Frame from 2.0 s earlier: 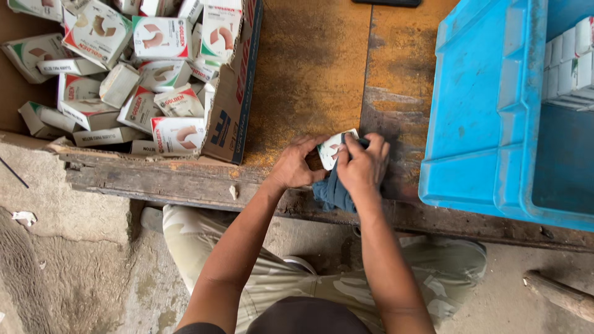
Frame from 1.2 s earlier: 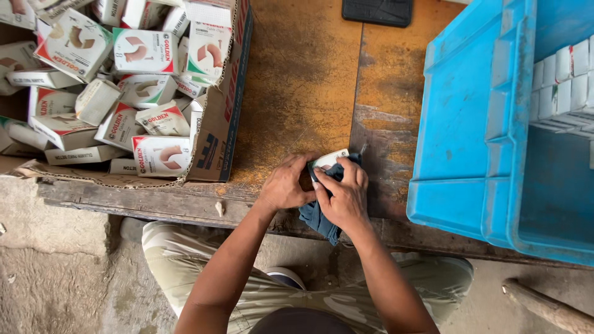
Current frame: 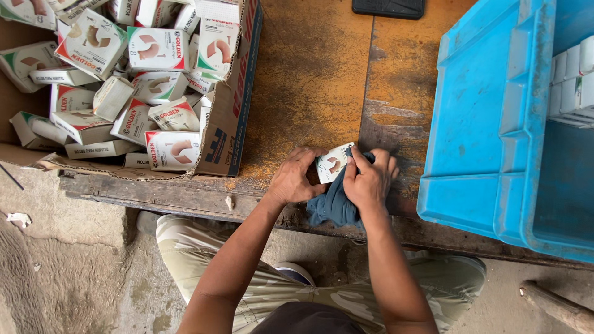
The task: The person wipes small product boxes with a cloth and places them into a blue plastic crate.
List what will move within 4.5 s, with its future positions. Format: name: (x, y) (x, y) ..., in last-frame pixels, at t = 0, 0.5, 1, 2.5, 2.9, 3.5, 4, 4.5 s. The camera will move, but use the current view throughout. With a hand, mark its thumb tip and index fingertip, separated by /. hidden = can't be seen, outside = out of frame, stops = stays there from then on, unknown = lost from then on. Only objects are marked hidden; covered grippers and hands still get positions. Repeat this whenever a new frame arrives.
dark blue cloth: (336, 204) (334, 210) (334, 211) (333, 217) (327, 214) (338, 206) (323, 210) (325, 193)
left hand: (324, 186)/(326, 152) (326, 185)/(327, 153) (331, 198)/(329, 160) (322, 175)/(326, 164) (329, 189)/(333, 166) (326, 187)/(329, 167) (324, 178)/(324, 151) (323, 177)/(321, 159)
right hand: (352, 161)/(353, 150) (356, 179)/(352, 169) (352, 170)/(353, 158) (362, 181)/(366, 171) (350, 172)/(354, 165) (373, 166)/(377, 168) (342, 169)/(343, 159) (317, 182)/(310, 176)

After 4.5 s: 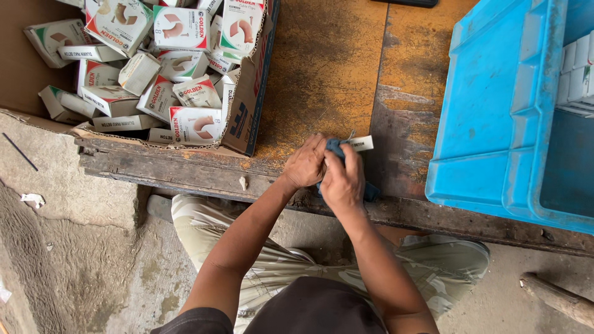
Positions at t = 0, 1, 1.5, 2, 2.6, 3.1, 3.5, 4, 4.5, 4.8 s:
small white product box: (355, 145) (346, 145) (346, 145) (345, 144) (345, 148) (354, 146) (354, 148) (348, 152) (339, 154) (339, 150)
dark blue cloth: (338, 172) (341, 190) (339, 193) (332, 193) (341, 191) (326, 189) (324, 188) (348, 191) (342, 193) (336, 191)
right hand: (331, 160)/(324, 155) (365, 147)/(363, 143) (362, 152)/(361, 141) (350, 153)/(346, 144) (368, 155)/(364, 142) (338, 163)/(335, 149) (331, 166)/(326, 155) (377, 157)/(377, 149) (365, 158)/(361, 148) (351, 162)/(345, 153)

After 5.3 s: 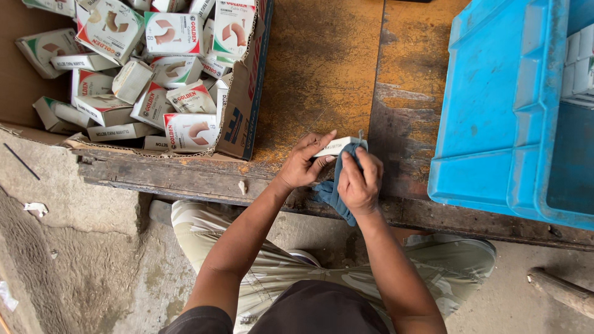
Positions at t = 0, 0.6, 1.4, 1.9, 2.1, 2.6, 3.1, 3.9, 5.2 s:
small white product box: (338, 147) (336, 147) (341, 142) (340, 143) (338, 147) (340, 147) (342, 148) (344, 148) (347, 160)
dark blue cloth: (334, 192) (337, 194) (330, 200) (328, 203) (331, 198) (335, 201) (329, 208) (326, 213) (340, 207)
left hand: (333, 157)/(335, 134) (331, 177)/(333, 131) (329, 171)/(329, 130) (329, 170)/(330, 130) (328, 171)/(330, 130) (327, 171)/(330, 132) (328, 172)/(330, 136) (331, 172)/(333, 137) (350, 172)/(356, 138)
right hand: (347, 163)/(342, 154) (350, 148)/(353, 137) (333, 155)/(326, 148) (330, 159)/(323, 147) (346, 151)/(343, 135) (355, 160)/(348, 147) (349, 171)/(341, 160) (334, 178)/(325, 167) (354, 164)/(347, 158)

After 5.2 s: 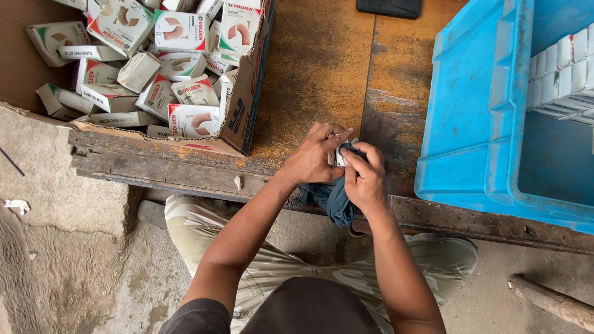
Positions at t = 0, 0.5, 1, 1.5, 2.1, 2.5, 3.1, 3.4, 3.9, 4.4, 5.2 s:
small white product box: (342, 154) (338, 146) (328, 138) stops
left hand: (345, 166)/(351, 133) (342, 165)/(343, 126) (337, 141)/(323, 115) (321, 130)/(316, 121) (315, 137)/(319, 125) (325, 159)/(320, 124) (323, 155)/(325, 129) (320, 159)/(322, 127) stops
right hand: (349, 158)/(342, 152) (348, 157)/(340, 154) (339, 165)/(345, 143) (343, 145)/(350, 134) (332, 148)/(348, 122) (346, 142)/(356, 124) (335, 147)/(331, 142) (323, 155)/(315, 148) (323, 157)/(322, 140) (327, 142)/(325, 130) (341, 132)/(342, 119)

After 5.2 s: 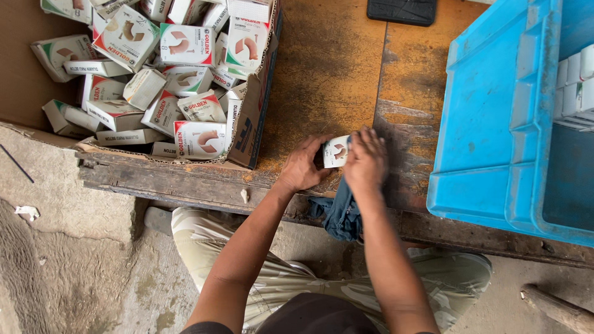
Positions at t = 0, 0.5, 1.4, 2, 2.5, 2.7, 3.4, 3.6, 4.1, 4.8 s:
left hand: (329, 172)/(331, 138) (329, 170)/(327, 139) (333, 169)/(331, 140) (330, 160)/(324, 138) (338, 161)/(329, 133) (333, 157)/(327, 134) (329, 151)/(326, 137) (329, 149)/(321, 136) (323, 147)/(314, 133) (335, 149)/(332, 134)
right hand: (350, 145)/(351, 132) (332, 156)/(331, 140) (343, 168)/(354, 146) (343, 164)/(352, 150) (346, 164)/(354, 151) (345, 163)/(354, 151) (341, 165)/(354, 144) (344, 154)/(356, 138) (344, 151)/(350, 137) (343, 152)/(350, 137)

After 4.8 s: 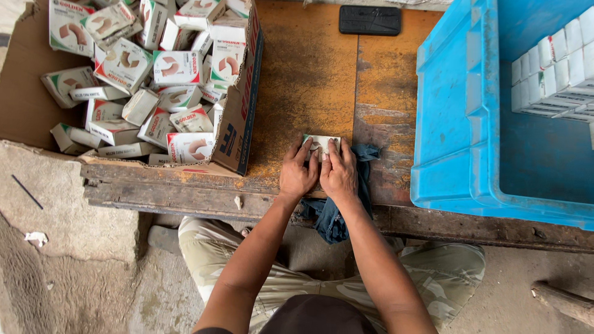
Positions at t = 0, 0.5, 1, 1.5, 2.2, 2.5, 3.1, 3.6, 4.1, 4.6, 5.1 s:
small white product box: (321, 148) (320, 146) (319, 149) (319, 146) (318, 146) (319, 146) (320, 145) (318, 147) (347, 125) (427, 64) (555, 9)
left hand: (317, 152)/(313, 138) (318, 151)/(314, 138) (314, 150)/(313, 143) (314, 149)/(312, 140) (313, 149)/(311, 140) (312, 148)/(312, 140) (312, 148)/(312, 139) (315, 150)/(309, 140) (341, 129)/(332, 116) (419, 65)/(387, 44) (563, 19)/outside
right hand: (326, 154)/(331, 139) (325, 154)/(329, 140) (326, 155)/(327, 144) (326, 152)/(328, 140) (325, 151)/(328, 139) (325, 150)/(327, 138) (327, 151)/(329, 138) (327, 153)/(330, 141) (359, 135)/(364, 119) (454, 83)/(453, 48) (590, 31)/outside

